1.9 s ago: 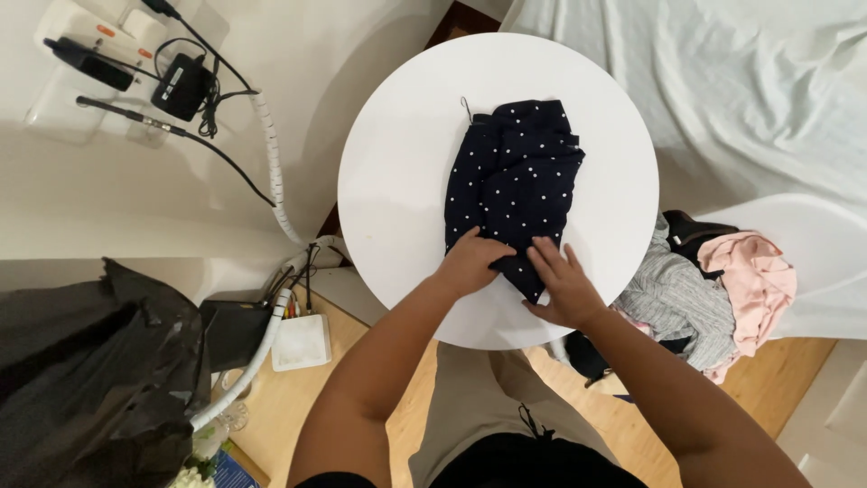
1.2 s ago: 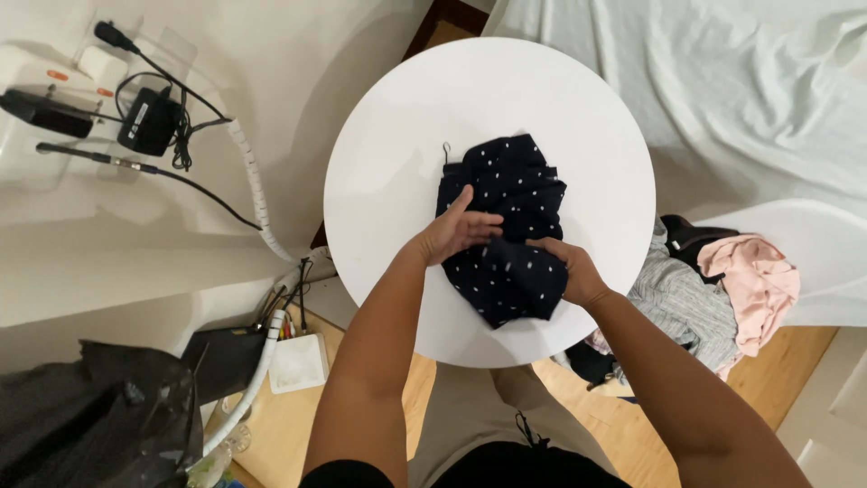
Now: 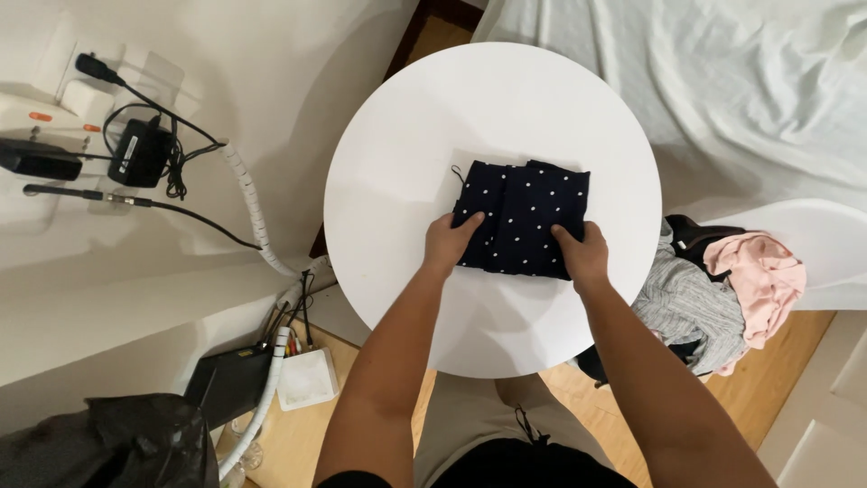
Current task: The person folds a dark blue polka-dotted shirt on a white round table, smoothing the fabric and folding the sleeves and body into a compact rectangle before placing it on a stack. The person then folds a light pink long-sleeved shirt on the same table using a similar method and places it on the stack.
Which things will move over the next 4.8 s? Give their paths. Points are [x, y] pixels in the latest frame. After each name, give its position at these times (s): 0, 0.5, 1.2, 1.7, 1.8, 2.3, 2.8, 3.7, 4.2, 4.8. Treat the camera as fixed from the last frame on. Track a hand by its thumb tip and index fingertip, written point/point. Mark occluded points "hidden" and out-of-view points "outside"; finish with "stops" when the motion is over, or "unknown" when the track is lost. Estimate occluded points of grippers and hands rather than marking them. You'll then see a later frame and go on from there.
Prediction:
navy polka-dot shirt: [522, 220] [502, 232] [540, 266] [626, 353] [648, 382] outside outside outside outside outside
left hand: [486, 216]/[476, 224] [528, 304]/[528, 246] [510, 279]/[506, 263] [568, 393]/[579, 354] [567, 414]/[586, 377] outside outside outside outside outside
right hand: [555, 227]/[568, 231] [544, 251]/[554, 255] [617, 303]/[596, 303] [692, 395]/[684, 364] [722, 432]/[717, 395] outside outside outside outside outside

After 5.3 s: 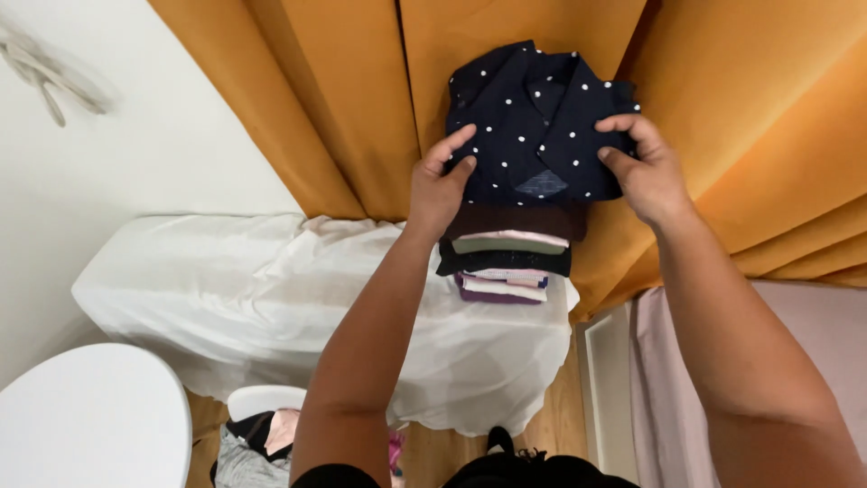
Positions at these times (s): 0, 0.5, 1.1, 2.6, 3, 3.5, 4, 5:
navy polka-dot shirt: [539, 127] [512, 172] [502, 175] [466, 205] stops
left hand: [474, 160]/[476, 129] [461, 179]/[454, 159] [494, 170]/[487, 147] [452, 269]/[438, 235] [338, 405]/[335, 386] outside/[263, 487] outside outside
right hand: [600, 153]/[602, 131] [565, 189]/[564, 172] [507, 168]/[505, 149] [453, 241]/[444, 228] [344, 391]/[319, 376] outside/[255, 482] outside outside

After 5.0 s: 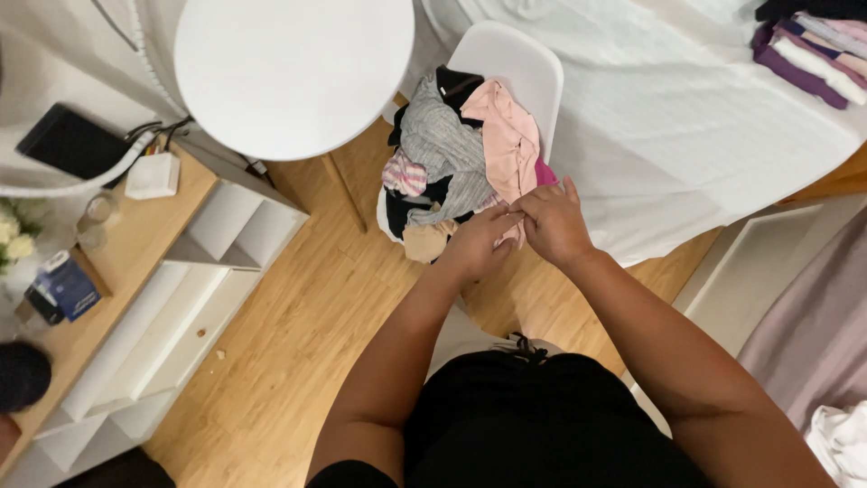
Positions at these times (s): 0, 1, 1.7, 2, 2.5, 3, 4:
light pink long-sleeved shirt: [507, 142] [499, 141] [485, 162] [465, 145] outside outside outside
left hand: [511, 246]/[521, 218] [489, 117]/[488, 115] [492, 125]/[502, 110] [506, 20]/outside outside outside outside
right hand: [529, 218]/[518, 215] [518, 149]/[520, 142] [519, 137]/[522, 124] [486, 71]/[502, 35] outside outside outside

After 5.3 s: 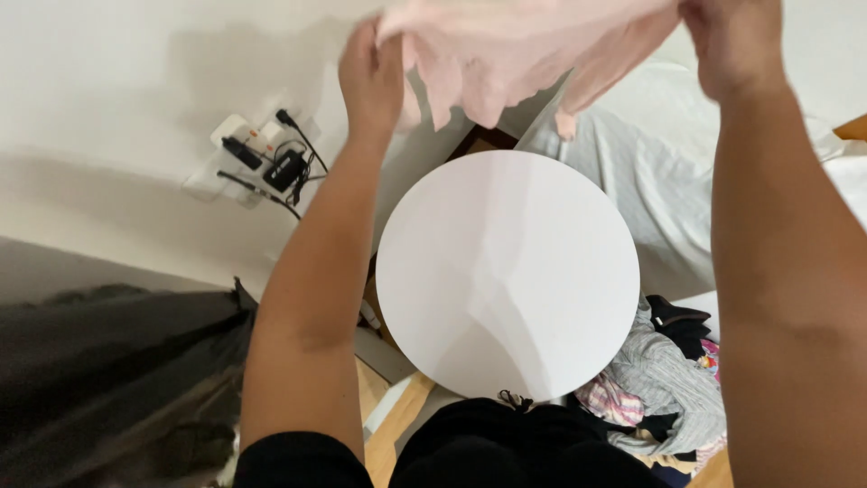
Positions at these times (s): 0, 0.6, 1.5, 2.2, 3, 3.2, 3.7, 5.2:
light pink long-sleeved shirt: [508, 47] [467, 234] [467, 299] [462, 299] [452, 290] [446, 295] [423, 302] [453, 282]
left hand: [392, 36]/[393, 30] [417, 322]/[414, 313] [401, 376]/[400, 368] [363, 344]/[362, 339] [304, 362]/[305, 358] [316, 359]/[315, 356] [342, 358]/[343, 343] [387, 332]/[385, 323]

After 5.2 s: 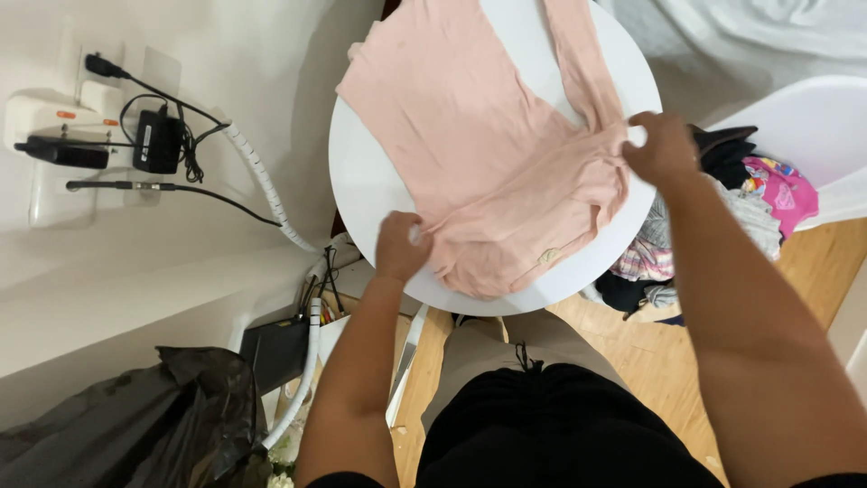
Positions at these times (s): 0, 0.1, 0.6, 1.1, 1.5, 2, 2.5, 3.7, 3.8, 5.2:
light pink long-sleeved shirt: [474, 146] [469, 148] [482, 150] [484, 154] [480, 158] [480, 157] [468, 170] [470, 151] [474, 148] [466, 174]
left hand: [431, 238]/[424, 230] [447, 247]/[437, 241] [448, 293]/[448, 288] [453, 267]/[449, 253] [428, 271]/[426, 265] [496, 270]/[487, 246] [467, 265]/[454, 270] [634, 198]/[633, 192] [627, 201]/[627, 195] [398, 249]/[407, 257]
right hand: [616, 154]/[625, 133] [588, 165]/[589, 149] [475, 259]/[466, 274] [508, 251]/[498, 252] [492, 263]/[484, 269] [568, 209]/[558, 190] [563, 252]/[560, 230] [722, 105]/[694, 103] [741, 104]/[718, 100] [566, 216]/[557, 212]

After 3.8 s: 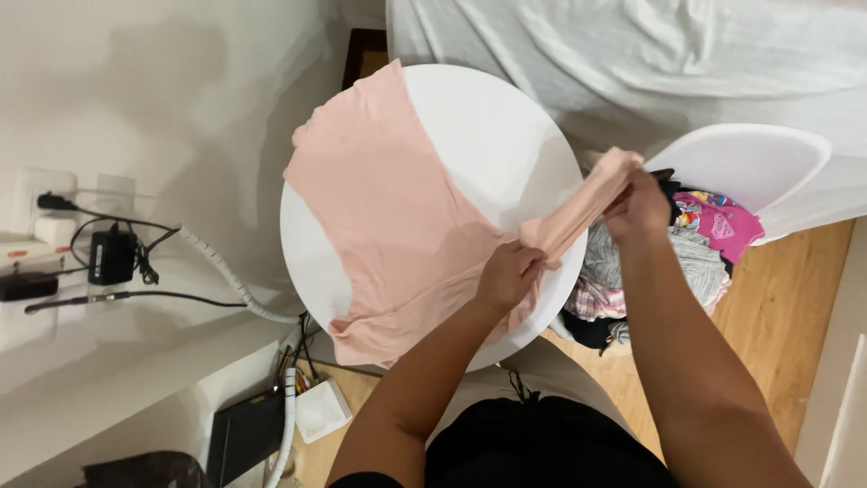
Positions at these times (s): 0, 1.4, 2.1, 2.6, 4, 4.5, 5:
light pink long-sleeved shirt: [400, 224] [391, 250] [402, 237] [393, 250] [404, 230] [411, 215] [407, 219]
left hand: [544, 263]/[544, 256] [326, 335]/[338, 340] [351, 354]/[344, 342] [377, 366]/[372, 349] [409, 345]/[394, 320] [408, 297]/[401, 297] [364, 184]/[363, 175]
right hand: [636, 161]/[617, 157] [500, 276]/[495, 270] [527, 281]/[517, 275] [528, 274]/[516, 268] [495, 293]/[497, 257] [496, 226]/[493, 204] [414, 140]/[409, 120]

